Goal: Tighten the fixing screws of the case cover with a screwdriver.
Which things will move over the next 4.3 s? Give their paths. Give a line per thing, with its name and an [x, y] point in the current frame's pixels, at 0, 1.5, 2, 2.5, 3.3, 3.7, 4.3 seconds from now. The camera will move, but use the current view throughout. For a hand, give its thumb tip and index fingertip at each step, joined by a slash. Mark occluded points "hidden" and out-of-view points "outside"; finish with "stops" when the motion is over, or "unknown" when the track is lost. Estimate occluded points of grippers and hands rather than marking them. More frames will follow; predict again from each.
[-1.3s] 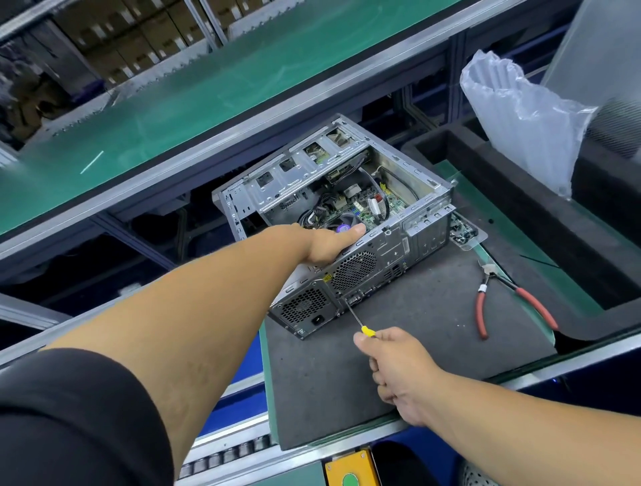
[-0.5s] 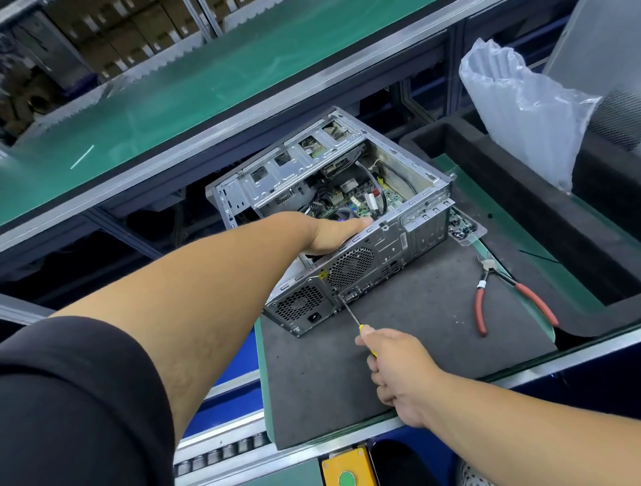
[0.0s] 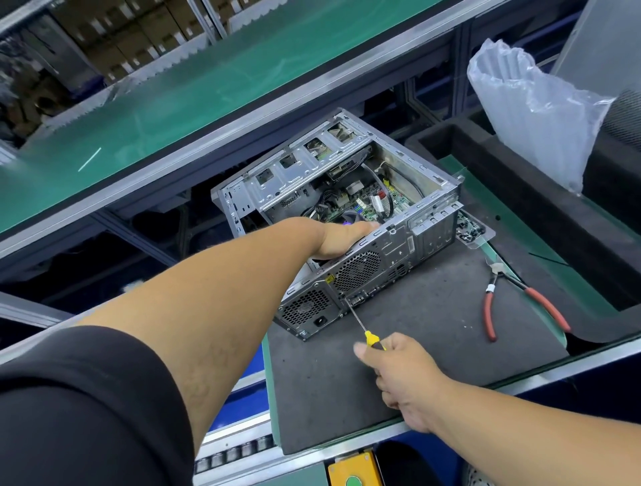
right hand: [361, 338]/[376, 354] [371, 329]/[365, 358] [367, 327]/[360, 344] [364, 322]/[358, 335] [362, 324]/[351, 339] [367, 317]/[351, 340] [364, 327]/[356, 341]

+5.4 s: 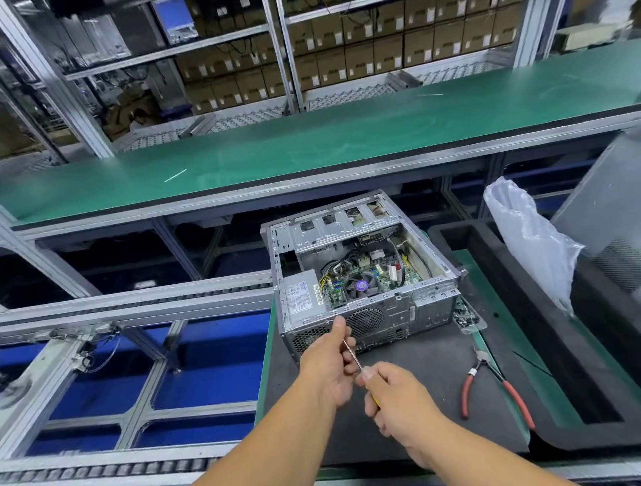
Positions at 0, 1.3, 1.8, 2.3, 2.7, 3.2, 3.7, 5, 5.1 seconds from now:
yellow-handled screwdriver: [364, 374] [357, 370] [356, 373] [358, 369] [358, 369] [355, 370] [358, 368] stops
left hand: [344, 320]/[352, 333] [343, 328]/[356, 325] [345, 329]/[351, 328] [360, 356]/[371, 368] [375, 356]/[345, 372] [367, 366]/[360, 389] [376, 364]/[363, 384] [370, 363]/[364, 390] [362, 367]/[369, 387]
right hand: [367, 369]/[357, 388] [349, 350]/[345, 370] [348, 349]/[341, 375] [368, 347]/[350, 378] [368, 369]/[358, 386] [359, 386]/[348, 398] [365, 377]/[357, 404] [381, 360]/[347, 378] [382, 359]/[351, 378]

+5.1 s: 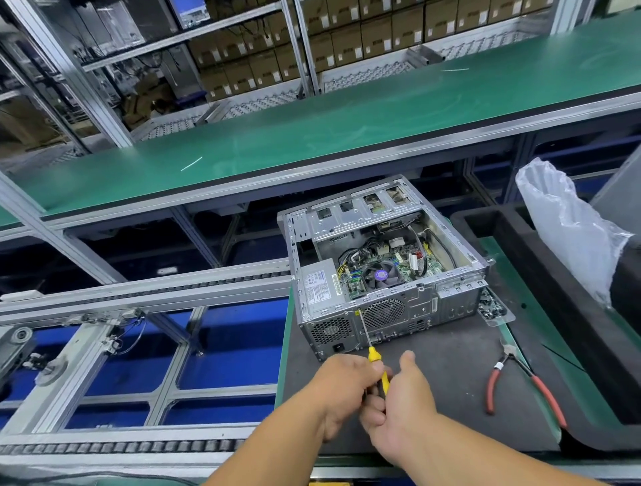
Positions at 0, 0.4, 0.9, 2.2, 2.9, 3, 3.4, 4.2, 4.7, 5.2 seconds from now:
yellow-handled screwdriver: [376, 358] [374, 358] [376, 356] [454, 357] [442, 373] [442, 373] [441, 372] [431, 367] [428, 365] [423, 365]
left hand: [383, 361]/[391, 381] [392, 362]/[381, 382] [395, 360]/[385, 383] [401, 321]/[406, 330] [406, 323]/[409, 336] [403, 324]/[409, 335] [407, 329]/[416, 331] [407, 330]/[416, 326] [408, 333]/[418, 328] [413, 338]/[419, 334]
right hand: [404, 352]/[372, 372] [402, 347]/[367, 368] [407, 345]/[368, 365] [462, 359]/[460, 365] [449, 373]/[448, 381] [449, 373]/[448, 380] [445, 371]/[445, 378] [440, 371]/[429, 374] [420, 371]/[423, 376] [414, 373]/[415, 377]

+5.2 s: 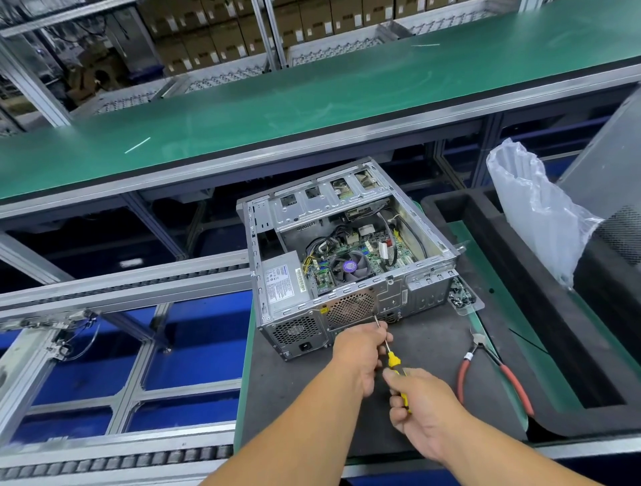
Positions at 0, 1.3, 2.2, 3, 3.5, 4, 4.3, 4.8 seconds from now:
yellow-handled screwdriver: [394, 361] [397, 358] [398, 360] [399, 359] [396, 360] [399, 361] [401, 358] [414, 356]
left hand: [383, 333]/[389, 328] [403, 355]/[407, 369] [412, 368]/[414, 384] [411, 364]/[411, 376] [417, 362]/[402, 376] [413, 349]/[412, 372] [413, 355]/[398, 374] [388, 272]/[379, 276]
right hand: [383, 370]/[385, 374] [406, 374]/[396, 375] [428, 360]/[403, 372] [432, 354]/[399, 371] [427, 353]/[387, 372] [428, 353]/[394, 367] [411, 361]/[398, 367] [415, 354]/[407, 347]

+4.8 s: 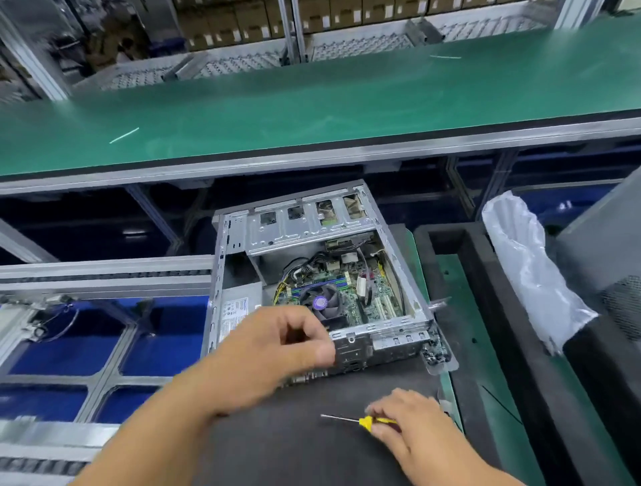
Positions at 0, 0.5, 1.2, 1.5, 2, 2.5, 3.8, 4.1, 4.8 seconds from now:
left hand: [334, 352]/[327, 351] [324, 321]/[340, 304] [343, 330]/[345, 331] [368, 329]/[366, 328] [371, 333]/[372, 340] [361, 319]/[367, 322] [351, 324]/[352, 328] [349, 322]/[351, 328] [351, 327]/[344, 325]
right hand: [368, 423]/[363, 409] [375, 448]/[370, 427] [379, 438]/[383, 427] [376, 435]/[380, 424] [375, 434]/[382, 421] stops

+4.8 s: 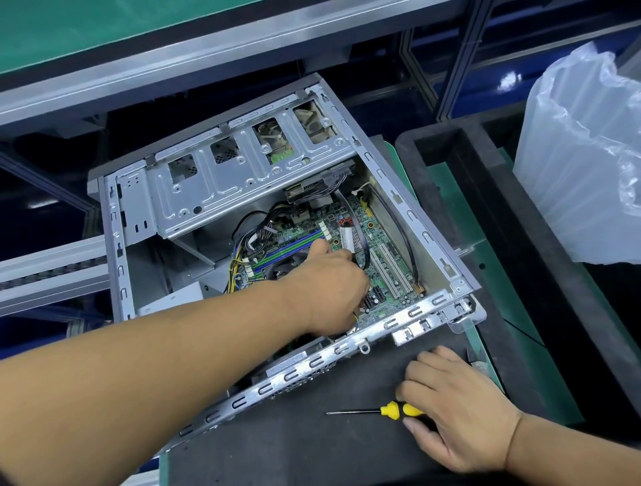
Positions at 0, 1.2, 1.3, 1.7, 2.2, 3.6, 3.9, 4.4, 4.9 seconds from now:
yellow-handled screwdriver: [392, 411] [391, 410] [391, 411] [387, 399] [429, 386] [473, 254] [468, 261] [471, 267] [480, 255]
open metal computer case: [280, 263] [280, 263] [280, 263] [283, 272] [279, 277] [309, 287] stops
small clear screw tray: [470, 314] [470, 314] [470, 314] [470, 314] [470, 314] [441, 277] [437, 286] [433, 282] [441, 256]
left hand: [345, 302]/[337, 302] [345, 294]/[349, 297] [344, 296]/[346, 300] [386, 354]/[363, 306] [359, 366]/[334, 372] [524, 320]/[489, 304] [461, 294]/[467, 251] [452, 298]/[458, 262] [449, 295]/[456, 265]
right hand: [406, 423]/[410, 405] [405, 425]/[410, 407] [405, 425]/[410, 408] [409, 428]/[410, 407] [446, 393]/[433, 383] [445, 295]/[474, 275] [443, 294]/[471, 284] [447, 281]/[462, 288] [456, 269]/[454, 267]

